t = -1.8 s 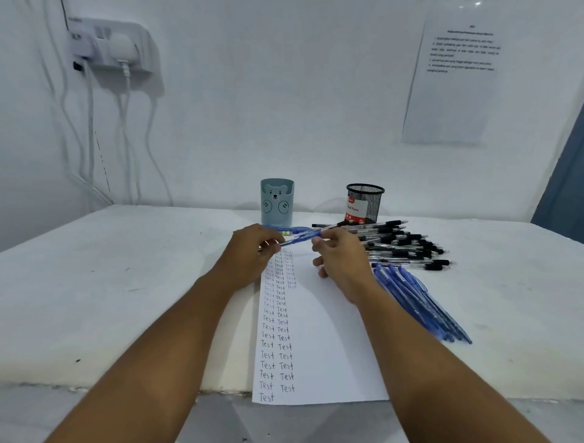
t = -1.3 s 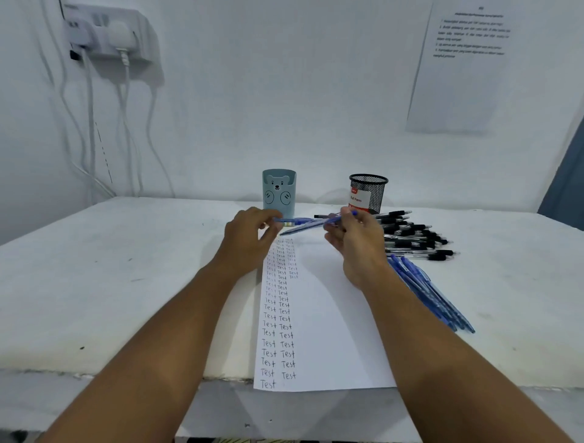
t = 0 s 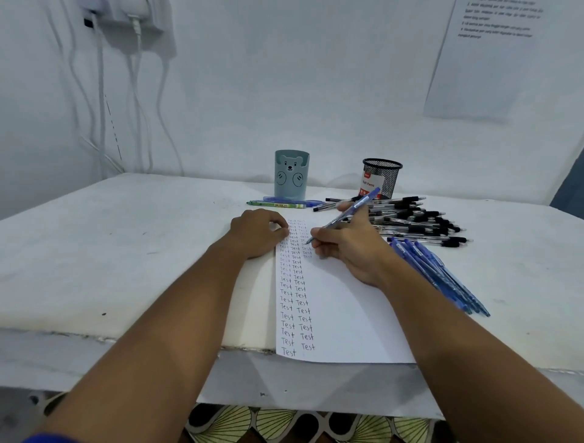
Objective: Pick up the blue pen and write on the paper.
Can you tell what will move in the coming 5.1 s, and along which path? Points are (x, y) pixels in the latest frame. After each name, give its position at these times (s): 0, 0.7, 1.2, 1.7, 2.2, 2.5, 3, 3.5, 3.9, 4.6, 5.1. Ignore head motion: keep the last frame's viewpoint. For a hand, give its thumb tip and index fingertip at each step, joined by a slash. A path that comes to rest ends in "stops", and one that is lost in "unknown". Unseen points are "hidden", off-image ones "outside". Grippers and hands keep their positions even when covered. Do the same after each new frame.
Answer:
blue ballpoint pen: (343, 216) (340, 220) (339, 217) (338, 218) (340, 218) (340, 217) (343, 218) (345, 216) (343, 219) (365, 213) (355, 225)
left hand: (287, 227)/(289, 228) (290, 225)/(290, 226) (290, 226)/(292, 227) (289, 228)/(292, 227) (290, 227)/(292, 227) (289, 228)/(291, 227) (289, 227)/(292, 227) (288, 228)/(292, 228) (289, 228)/(291, 228) (273, 219)/(287, 221) (272, 212)/(279, 210)
right hand: (314, 230)/(334, 213) (312, 248)/(326, 229) (312, 246)/(325, 232) (310, 246)/(324, 232) (314, 248)/(326, 231) (316, 250)/(326, 231) (318, 250)/(330, 229) (318, 246)/(330, 230) (318, 249)/(330, 231) (362, 193)/(355, 213) (361, 201)/(343, 209)

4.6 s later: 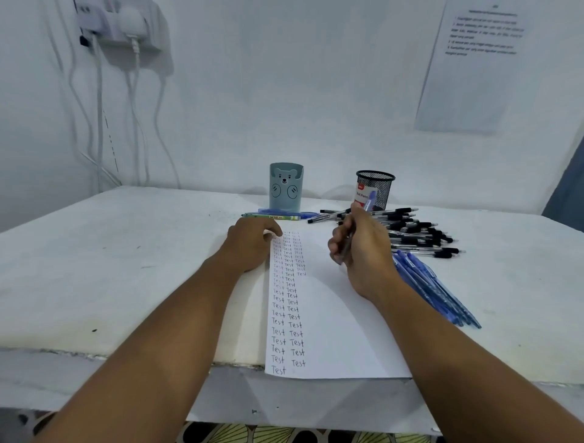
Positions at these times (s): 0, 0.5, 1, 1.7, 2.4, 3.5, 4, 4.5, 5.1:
blue ballpoint pen: (357, 227) (347, 237) (342, 237) (341, 238) (339, 239) hidden hidden hidden hidden
blue ballpoint pen: hidden hidden hidden (291, 217) (289, 217) (295, 215) (308, 220) (356, 233) (335, 232)
left hand: (267, 232)/(281, 234) (266, 225)/(273, 223) (282, 222)/(277, 222) (268, 214)/(272, 212) (265, 217)/(269, 213) (275, 228)/(276, 215) (286, 235)/(288, 223) (283, 239)/(284, 231) (280, 242)/(284, 240)
right hand: (353, 206)/(346, 227) (353, 214)/(336, 222) (350, 213)/(337, 220) (346, 211)/(339, 221) (342, 214)/(339, 217) (358, 231)/(359, 227) (320, 217)/(317, 217) (367, 209)/(365, 194) (337, 216)/(336, 225)

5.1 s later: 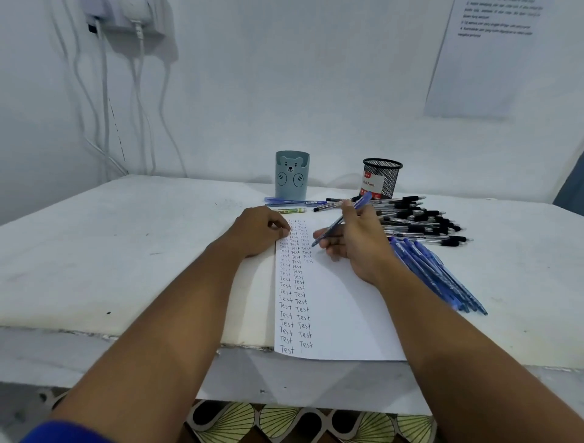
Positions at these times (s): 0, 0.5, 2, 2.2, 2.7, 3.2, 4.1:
right hand: (344, 203)/(342, 212) (315, 250)/(329, 232) (313, 249)/(326, 234) (316, 250)/(332, 233) (318, 251)/(331, 233) (322, 250)/(335, 232) (323, 245)/(339, 229)

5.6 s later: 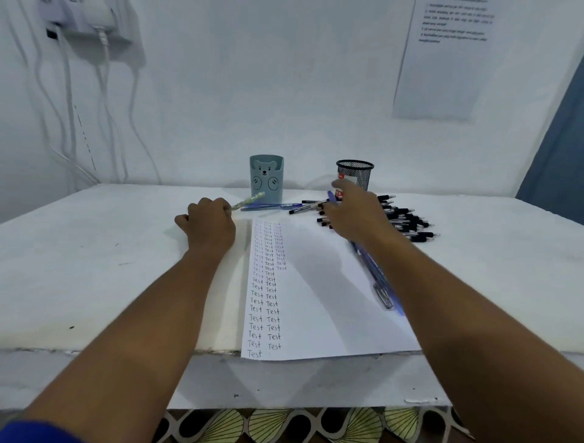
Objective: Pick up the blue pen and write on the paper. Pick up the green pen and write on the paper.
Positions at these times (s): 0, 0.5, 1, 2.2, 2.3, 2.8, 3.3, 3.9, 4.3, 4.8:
blue ballpoint pen: (339, 212) (364, 248) hidden hidden hidden hidden hidden hidden hidden hidden
green pen: (245, 202) (266, 203) (278, 209) (314, 232) (310, 233) (309, 234) (311, 234) (317, 233) (320, 230) (326, 220)
left hand: (218, 210)/(227, 210) (244, 208)/(250, 203) (260, 218)/(264, 209) (265, 237)/(263, 233) (266, 238)/(265, 235) (266, 238)/(264, 234) (267, 237)/(264, 234) (266, 236)/(264, 234) (264, 236)/(265, 234) (265, 224)/(269, 223)
right hand: (332, 201)/(330, 188) (359, 236)/(356, 227) (322, 214)/(325, 206) (292, 251)/(308, 233) (290, 253)/(302, 237) (290, 253)/(302, 238) (292, 254)/(303, 238) (297, 252)/(308, 236) (300, 248)/(310, 235) (323, 213)/(318, 216)

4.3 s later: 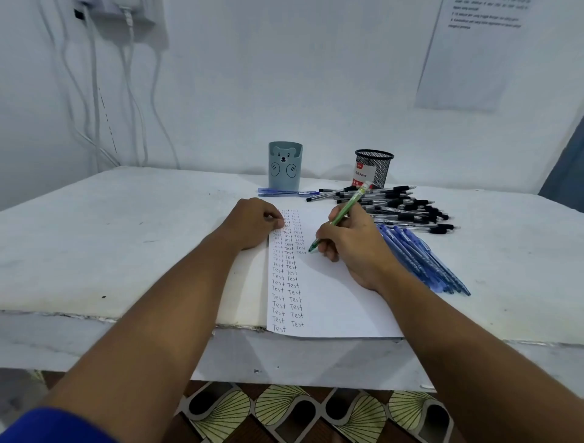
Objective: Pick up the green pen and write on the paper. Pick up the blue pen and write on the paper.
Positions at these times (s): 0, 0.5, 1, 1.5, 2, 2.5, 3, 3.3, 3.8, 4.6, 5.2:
green pen: (340, 216) (347, 207) (340, 205) (338, 193) (469, 224) outside outside hidden hidden hidden hidden
left hand: (282, 221)/(283, 220) (285, 209)/(288, 208) (306, 213)/(308, 205) (305, 202)/(304, 199) (429, 227)/(420, 223) outside outside outside outside (517, 238)/(500, 234) (313, 207)/(303, 181)
right hand: (320, 234)/(330, 220) (345, 200)/(340, 202) (354, 198)/(364, 191) (362, 189)/(365, 182) (528, 232)/(517, 222) outside outside outside outside outside (363, 206)/(372, 173)

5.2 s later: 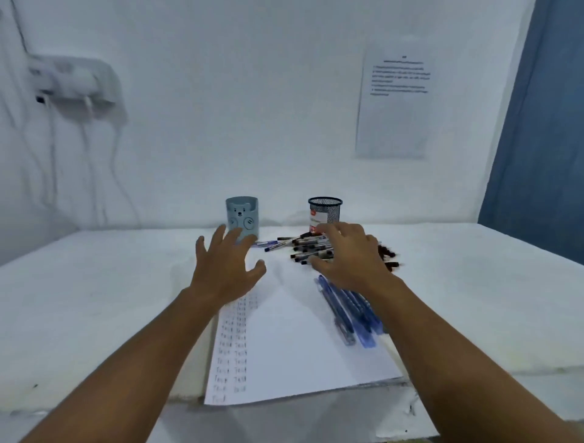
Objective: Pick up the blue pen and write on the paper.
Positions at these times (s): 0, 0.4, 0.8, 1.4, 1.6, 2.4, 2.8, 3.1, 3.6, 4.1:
blue ballpoint pen: hidden (251, 243) (251, 243) (240, 251) (242, 252) (270, 222) (302, 229) (313, 248) (288, 223) (281, 267)
left hand: (262, 261)/(254, 235) (248, 258)/(238, 236) (232, 248)/(237, 241) (206, 244)/(217, 239) (217, 251)/(224, 253) (242, 235)/(247, 232) (242, 251)/(244, 255) (246, 268)/(244, 267) (246, 271)/(244, 269) (244, 276)/(250, 276)
right hand: (309, 255)/(315, 223) (266, 266)/(278, 222) (259, 270)/(273, 226) (266, 258)/(281, 229) (265, 260)/(276, 237) (287, 217)/(289, 217) (315, 205)/(311, 197) (315, 215)/(318, 204) (291, 205)/(294, 213) (260, 286)/(275, 271)

